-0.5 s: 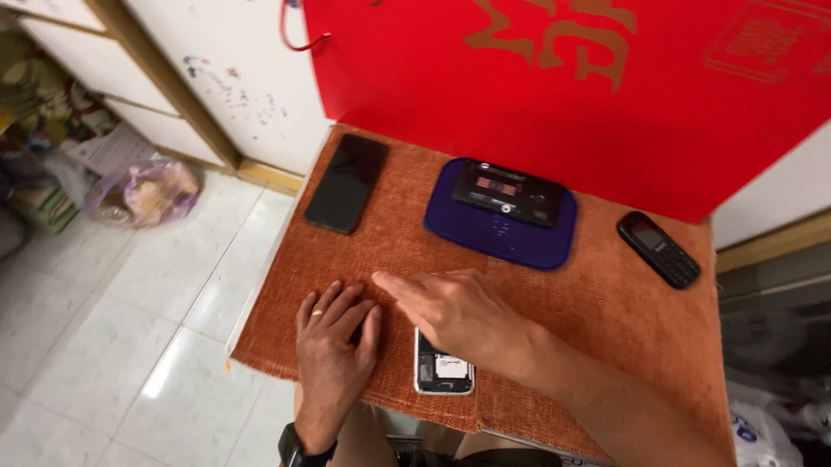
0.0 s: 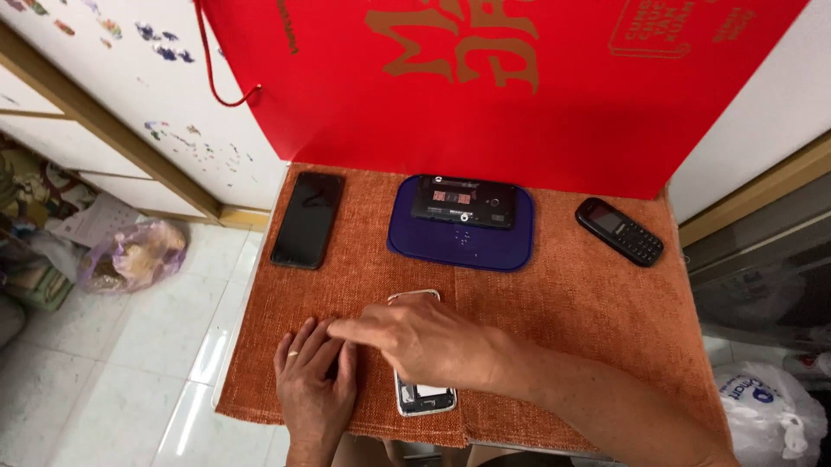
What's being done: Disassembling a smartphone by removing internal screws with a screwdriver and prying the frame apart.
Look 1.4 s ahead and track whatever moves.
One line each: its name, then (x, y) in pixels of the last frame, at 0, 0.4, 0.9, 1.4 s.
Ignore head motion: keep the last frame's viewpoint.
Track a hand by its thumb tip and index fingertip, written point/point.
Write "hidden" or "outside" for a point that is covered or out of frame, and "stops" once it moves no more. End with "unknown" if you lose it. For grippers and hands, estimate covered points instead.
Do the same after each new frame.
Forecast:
right hand: (380, 329)/(331, 323) (378, 304)/(352, 302) (380, 323)/(340, 312) (386, 318)/(344, 305)

